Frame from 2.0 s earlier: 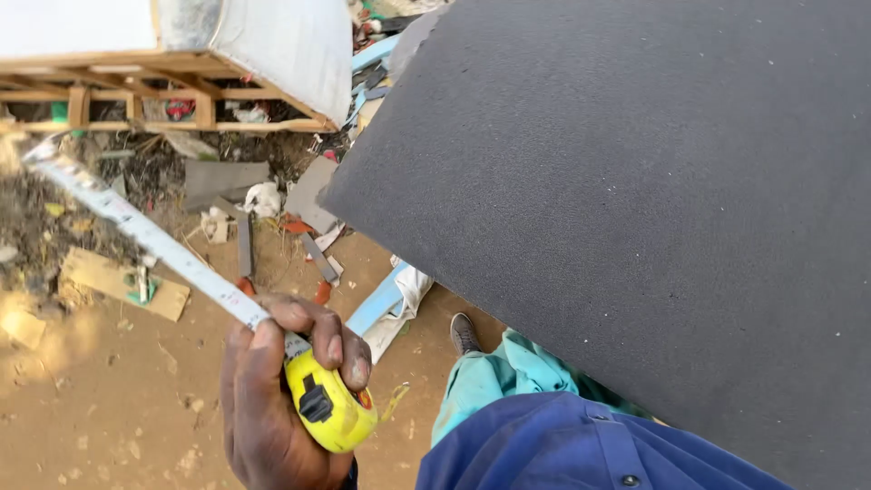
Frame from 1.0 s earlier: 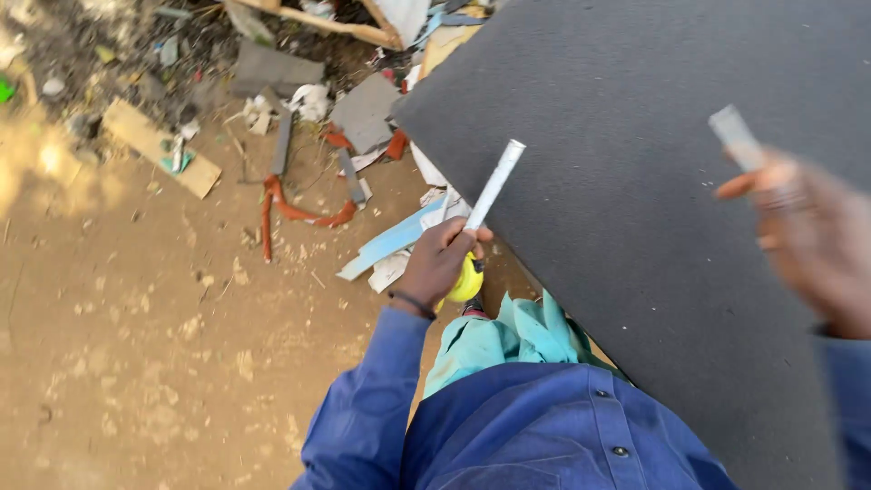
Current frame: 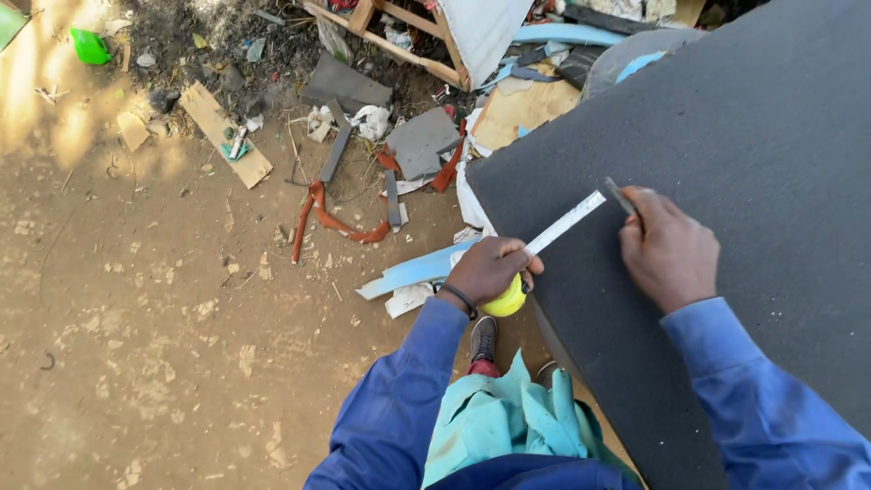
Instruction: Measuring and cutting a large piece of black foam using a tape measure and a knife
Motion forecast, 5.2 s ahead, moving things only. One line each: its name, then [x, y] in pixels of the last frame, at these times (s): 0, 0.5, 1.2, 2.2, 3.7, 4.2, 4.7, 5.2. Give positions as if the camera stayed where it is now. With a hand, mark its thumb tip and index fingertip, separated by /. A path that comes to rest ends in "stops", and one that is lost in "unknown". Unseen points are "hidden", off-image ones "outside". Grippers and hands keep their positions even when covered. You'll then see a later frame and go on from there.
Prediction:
yellow tape measure: [505, 295] [501, 284] [451, 242] [458, 225] [462, 230] [464, 231] [467, 232] [487, 265]
long thin knife: [622, 199] [600, 177] [634, 103] [612, 101] [599, 103] [600, 105] [604, 108] [635, 140]
left hand: [528, 254]/[540, 272] [526, 251]/[538, 261] [474, 206]/[477, 214] [475, 191]/[475, 201] [479, 197]/[481, 198] [481, 198]/[482, 198] [482, 198]/[483, 200] [501, 230]/[503, 234]
right hand: [635, 220]/[624, 190] [612, 189]/[608, 172] [642, 119]/[641, 103] [618, 114]/[614, 103] [608, 112]/[594, 97] [611, 111]/[595, 97] [613, 116]/[597, 101] [648, 148]/[630, 142]

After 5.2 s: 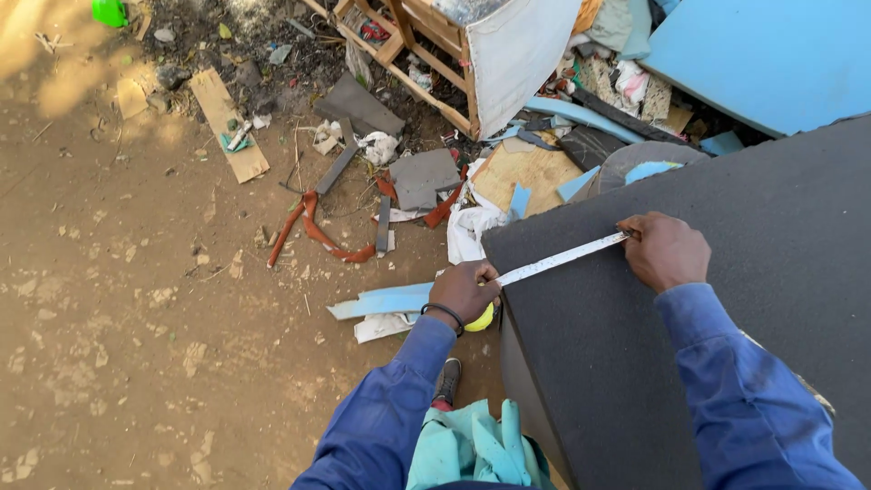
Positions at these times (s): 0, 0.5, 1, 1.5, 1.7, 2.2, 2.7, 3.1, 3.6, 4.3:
yellow tape measure: [478, 316] [470, 285] [479, 312] [507, 392] [521, 439] outside outside outside stops
long thin knife: [626, 231] [615, 195] [618, 224] [656, 296] [673, 339] [714, 422] [728, 474] outside stops
left hand: [497, 286]/[497, 290] [486, 255]/[487, 261] [495, 283]/[497, 291] [522, 360]/[526, 369] [536, 406]/[539, 414] outside outside outside outside outside
right hand: [636, 241]/[621, 232] [630, 205]/[619, 204] [630, 231]/[625, 232] [661, 305]/[663, 304] [681, 350]/[679, 345] [721, 434]/[722, 432] [741, 489]/[733, 481] outside outside outside

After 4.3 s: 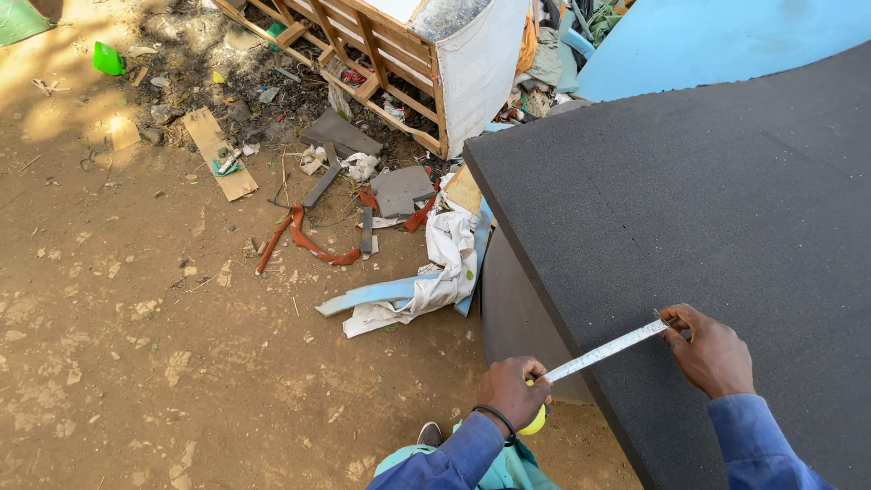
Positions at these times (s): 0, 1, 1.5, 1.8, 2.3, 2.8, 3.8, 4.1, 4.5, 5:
yellow tape measure: [532, 418] [537, 435] [547, 420] [574, 428] [548, 357] [453, 217] [446, 196] [444, 198] [449, 195] [453, 199]
long thin knife: [661, 318] [668, 344] [681, 332] [705, 340] [665, 274] [644, 168] [551, 127] [552, 129] stops
left hand: [544, 378]/[547, 386] [548, 400]/[552, 412] [564, 392]/[567, 403] [590, 390]/[593, 402] [564, 323]/[565, 331] [483, 195]/[483, 201] [463, 175]/[465, 181] [462, 178]/[464, 185] [466, 175]/[467, 180] [469, 179]/[470, 182]
right hand: [666, 328]/[662, 319] [671, 354]/[667, 346] [685, 347]/[680, 334] [709, 348]/[704, 337] [669, 283]/[663, 276] [644, 175]/[636, 169] [551, 133]/[549, 127] [553, 139]/[550, 134] [556, 137]/[554, 131] [558, 137]/[558, 138]

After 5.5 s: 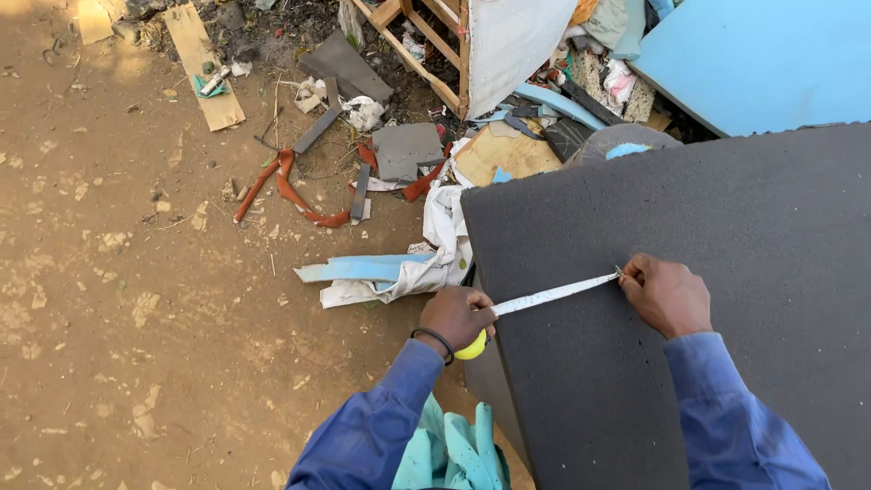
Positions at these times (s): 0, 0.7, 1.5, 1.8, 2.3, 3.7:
yellow tape measure: [471, 344] [458, 287] [474, 374] [495, 474] outside outside
long thin knife: [621, 274] [600, 210] [624, 297] [655, 390] outside outside
left hand: [493, 313]/[495, 319] [478, 263]/[479, 264] [495, 345]/[497, 354] [517, 441]/[518, 456] outside outside
right hand: [627, 279]/[628, 280] [606, 220]/[608, 219] [629, 301]/[632, 311] [662, 396]/[663, 402] outside outside

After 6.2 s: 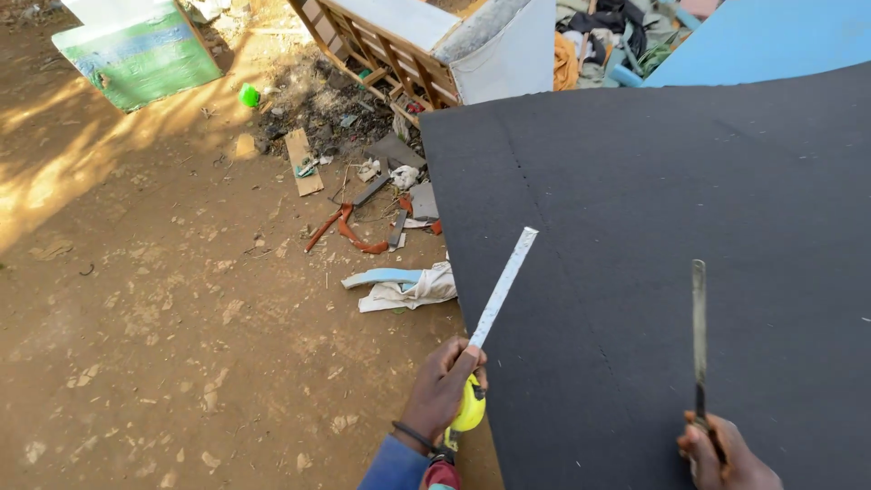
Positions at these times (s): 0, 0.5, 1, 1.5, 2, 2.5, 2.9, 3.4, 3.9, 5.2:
yellow tape measure: [467, 404] [478, 245] [462, 211] [468, 129] [467, 133] [467, 130] [463, 129] [464, 127] [459, 120] [450, 118]
long thin knife: [700, 357] [624, 286] [567, 232] [526, 124] [519, 132] [508, 107] [514, 119] [508, 117] [521, 135] hidden
left hand: [477, 343]/[483, 361] [492, 205]/[492, 222] [483, 180]/[483, 180] [497, 110]/[477, 105] [500, 123]/[480, 134] [501, 120]/[482, 130] [497, 119]/[478, 130] [500, 117]/[479, 125] [498, 114]/[470, 112] [488, 108]/[470, 114]

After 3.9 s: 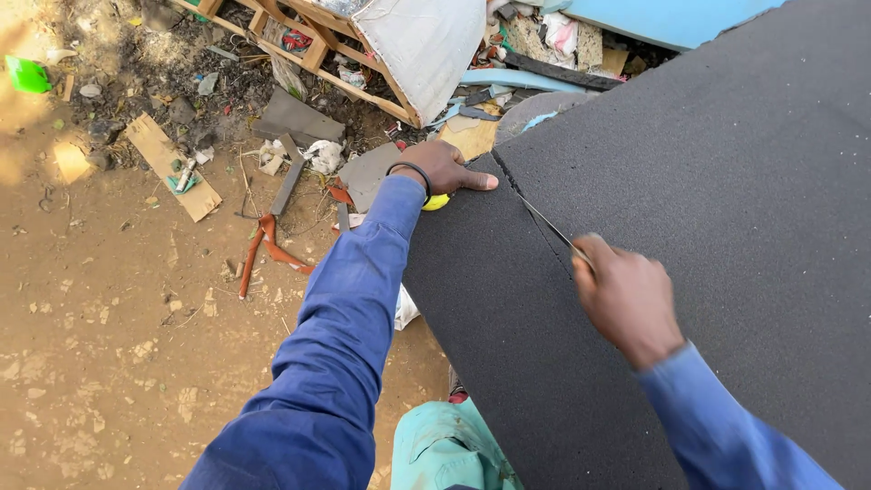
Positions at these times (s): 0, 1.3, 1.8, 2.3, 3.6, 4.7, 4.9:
yellow tape measure: [435, 200] [421, 201] [423, 206] [408, 252] hidden hidden hidden
long thin knife: [558, 234] hidden [625, 356] [653, 356] [653, 344] [633, 340] [621, 331]
left hand: [499, 183]/[447, 179] [482, 179]/[448, 180] [477, 178]/[448, 170] [434, 197]/[397, 187] unknown

